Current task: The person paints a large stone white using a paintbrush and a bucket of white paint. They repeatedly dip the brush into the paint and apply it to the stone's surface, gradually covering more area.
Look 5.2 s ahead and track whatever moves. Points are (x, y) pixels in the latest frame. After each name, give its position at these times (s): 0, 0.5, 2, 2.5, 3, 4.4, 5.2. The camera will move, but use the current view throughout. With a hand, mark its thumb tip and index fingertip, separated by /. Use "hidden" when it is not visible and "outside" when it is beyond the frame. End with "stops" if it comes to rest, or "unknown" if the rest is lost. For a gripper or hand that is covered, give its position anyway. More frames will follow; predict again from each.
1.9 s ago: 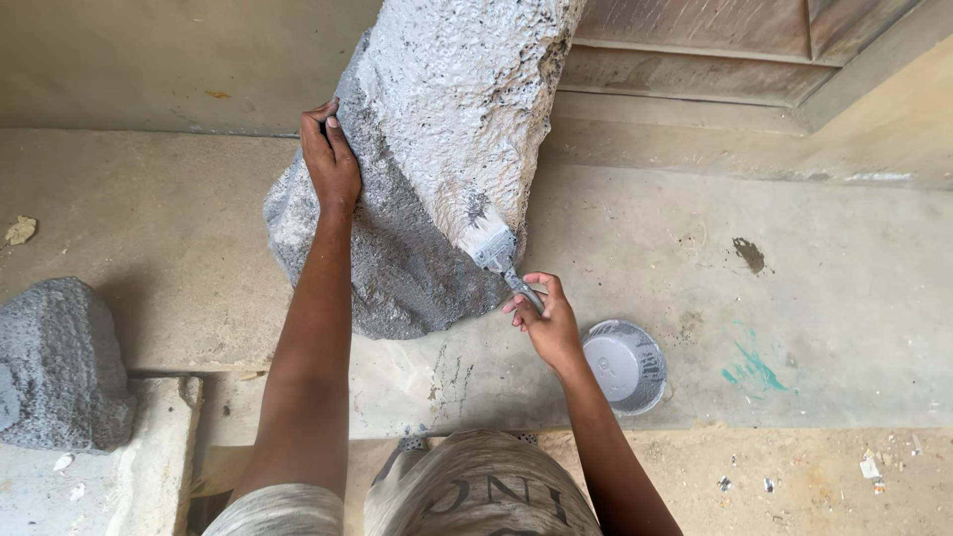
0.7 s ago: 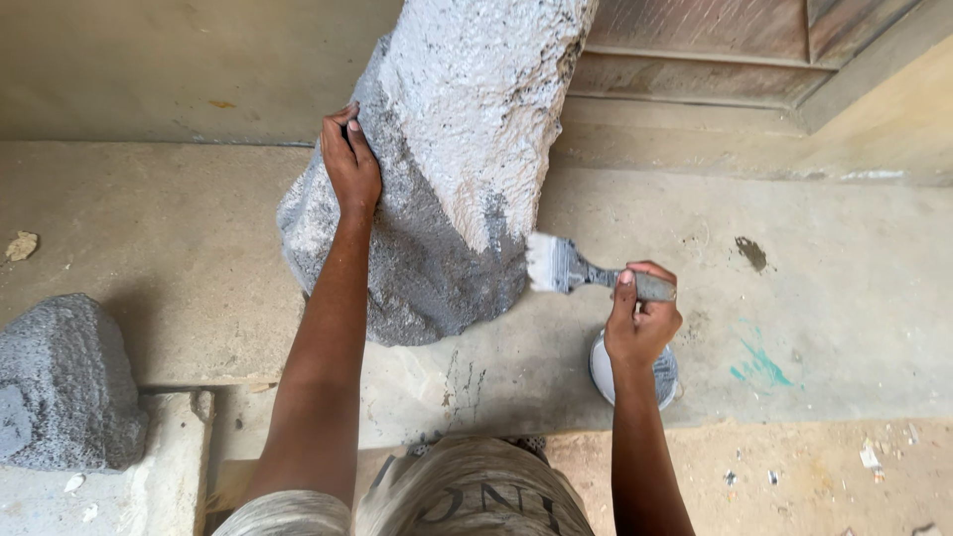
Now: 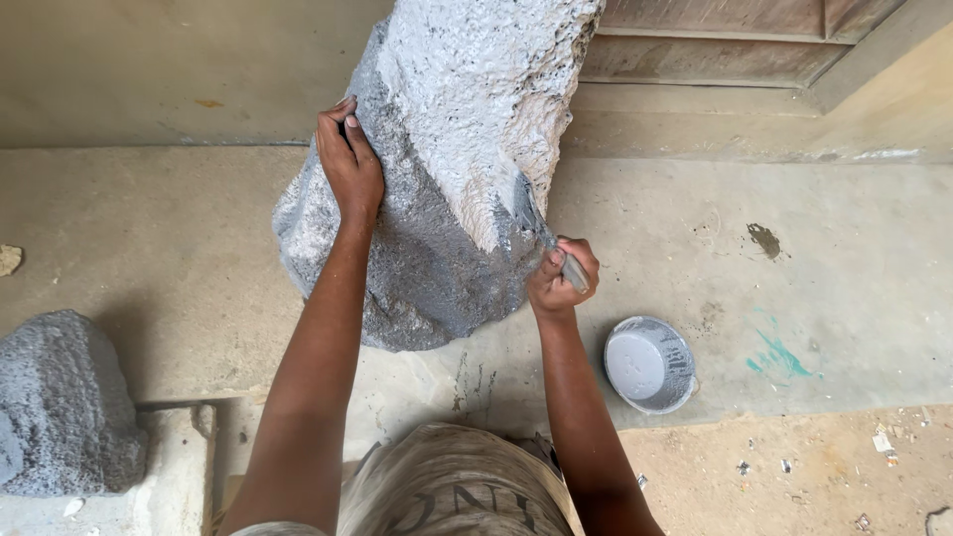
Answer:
paintbrush with grey handle: (543, 234) (524, 236) (520, 258) (523, 247) (541, 266) (530, 265) (527, 265)
right hand: (547, 243)/(553, 231) (536, 251)/(545, 246) (529, 275)/(532, 264) (534, 269)/(538, 258) (547, 278)/(552, 268) (543, 275)/(541, 271) (529, 276)/(532, 266)

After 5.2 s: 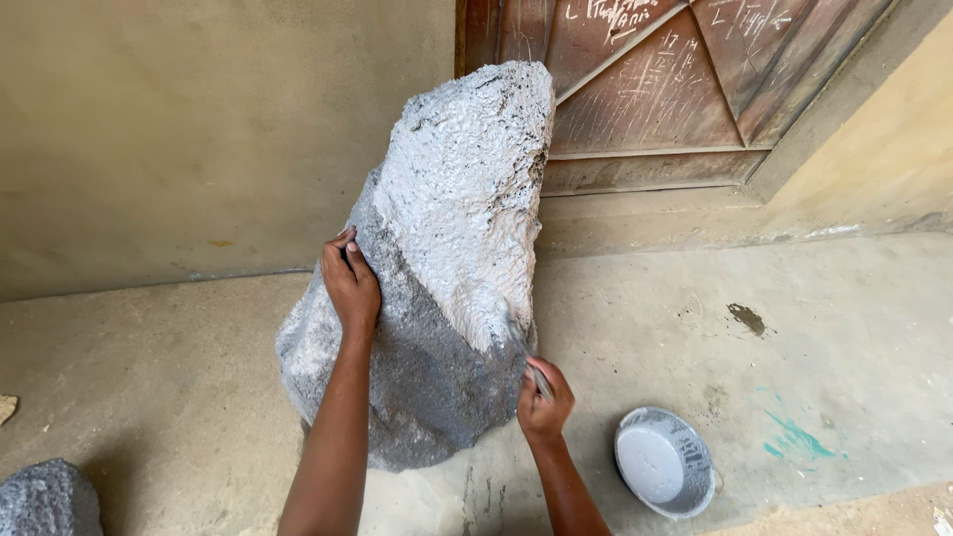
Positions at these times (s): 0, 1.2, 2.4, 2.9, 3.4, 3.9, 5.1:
paintbrush with grey handle: (524, 351) (660, 454) (699, 476) (729, 508) (619, 386) (527, 376) (508, 354)
left hand: (350, 242)/(355, 239) (316, 249)/(318, 243) (313, 241)/(316, 233) (322, 239)/(326, 232) (330, 232)/(336, 228) (327, 226)/(333, 223) (338, 228)/(342, 227)
right hand: (529, 362)/(529, 353) (667, 455)/(667, 447) (728, 470)/(712, 471) (770, 514)/(752, 506) (669, 411)/(649, 404) (550, 384)/(542, 372) (517, 368)/(510, 351)

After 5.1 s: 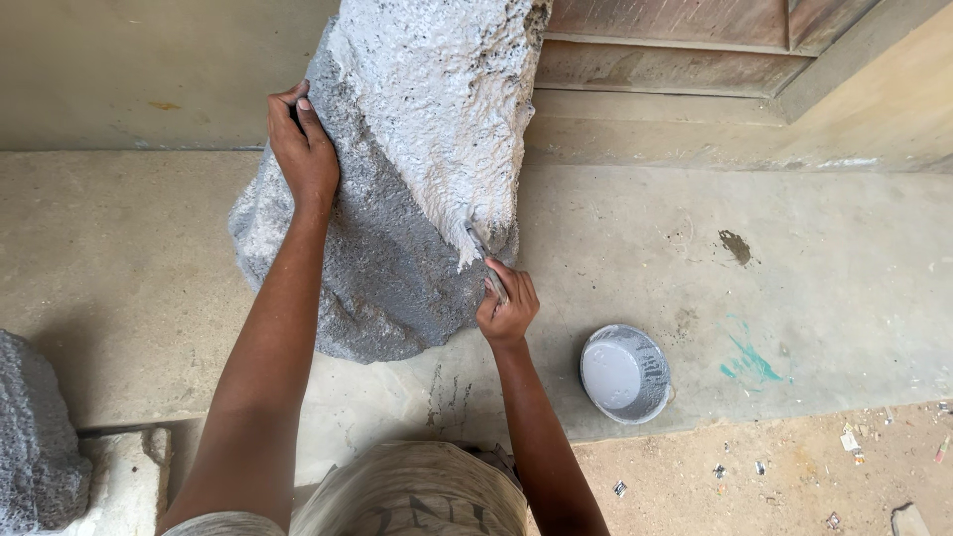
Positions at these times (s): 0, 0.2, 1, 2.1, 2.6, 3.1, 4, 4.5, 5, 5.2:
paintbrush with grey handle: (485, 261) (474, 263) (504, 267) (541, 264) (534, 270) (541, 262) (516, 277) (509, 282) (534, 282) (532, 276)
left hand: (300, 95)/(307, 95) (304, 95)/(310, 94) (316, 94)/(323, 92) (313, 88)/(320, 88) (315, 90)/(322, 89) (318, 88)/(325, 86) (322, 85)/(328, 84) (313, 90)/(318, 87) stops
right hand: (494, 275)/(488, 258) (485, 276)/(480, 259) (519, 288)/(515, 268) (573, 288)/(564, 273) (565, 283)/(558, 271) (564, 274)/(562, 263) (527, 289)/(526, 275) (527, 301)/(527, 285) (566, 290)/(555, 280) (572, 287)/(558, 277)

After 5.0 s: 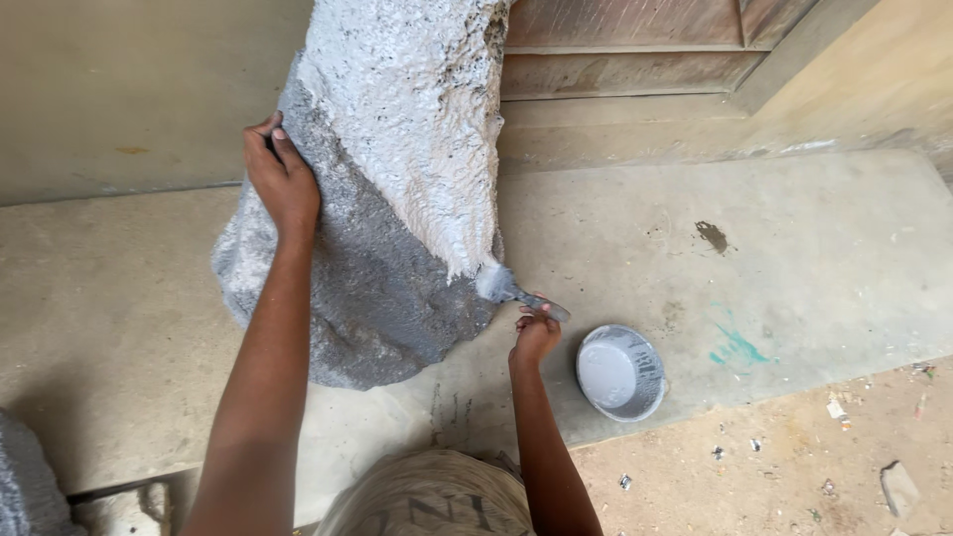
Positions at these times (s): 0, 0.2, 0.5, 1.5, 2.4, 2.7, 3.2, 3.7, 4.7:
paintbrush with grey handle: (517, 293) (514, 288) (532, 286) (517, 258) (524, 273) (537, 274) (524, 259) (518, 252) (524, 250)
left hand: (277, 125)/(279, 119) (275, 126)/(277, 122) (267, 134)/(270, 129) (231, 149)/(235, 137) (232, 158)/(234, 146) (232, 157)/(236, 153) (233, 157)/(236, 154) (226, 166)/(227, 154) (199, 180)/(201, 175)
right hand: (549, 298)/(537, 289) (554, 295)/(540, 286) (563, 291)/(546, 281) (561, 251)/(545, 246) (555, 272)/(542, 267) (569, 271)/(551, 267) (573, 251)/(556, 250) (562, 239)/(541, 237) (559, 235)/(540, 238)

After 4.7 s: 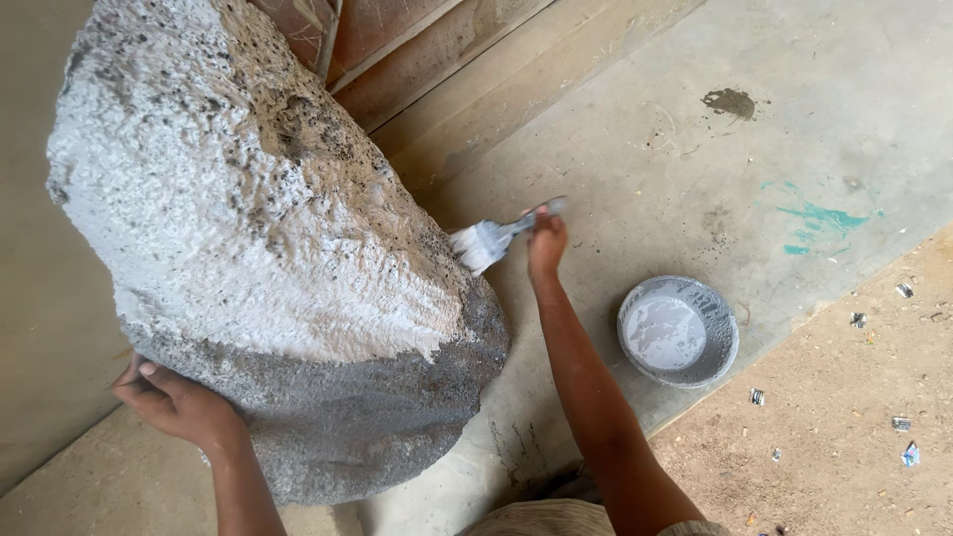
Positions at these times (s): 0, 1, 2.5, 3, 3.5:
paintbrush with grey handle: (506, 231) (496, 219) (553, 253) (668, 363) (704, 321)
right hand: (535, 198)/(517, 209) (520, 184)/(504, 195) (597, 237)/(576, 239) (723, 376)/(695, 360) (730, 317)/(711, 309)

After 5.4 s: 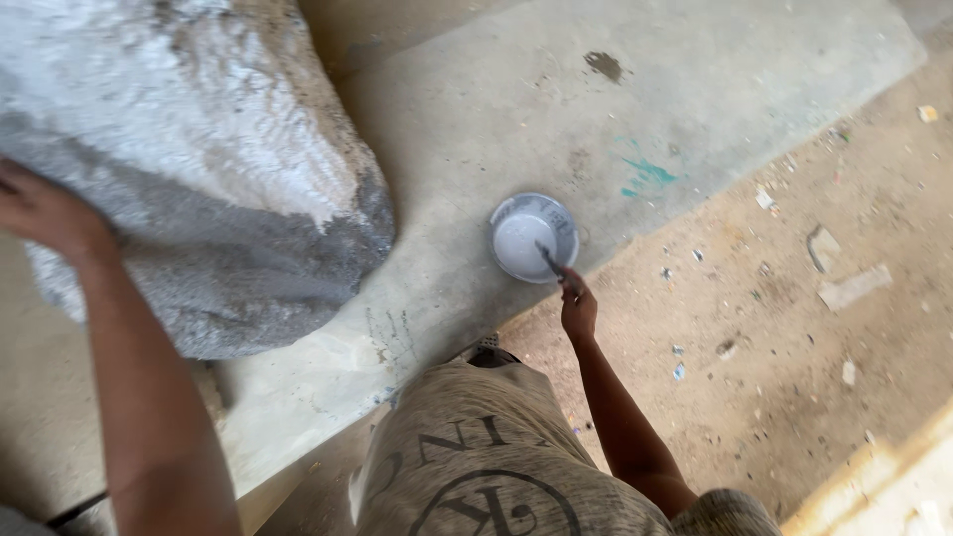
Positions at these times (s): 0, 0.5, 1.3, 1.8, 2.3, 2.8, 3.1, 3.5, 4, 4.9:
paintbrush with grey handle: (552, 264) (546, 258) (170, 25) (208, 76) (246, 115) (253, 144) (240, 129) (305, 150) (359, 178) (286, 140)
right hand: (567, 275)/(564, 262) (560, 266)/(552, 252) outside/(193, 2) (249, 47)/(235, 46) (277, 97)/(258, 99) (279, 116)/(264, 123) (275, 110)/(255, 110) (342, 127)/(325, 127) (389, 170)/(372, 167) (299, 112)/(286, 114)

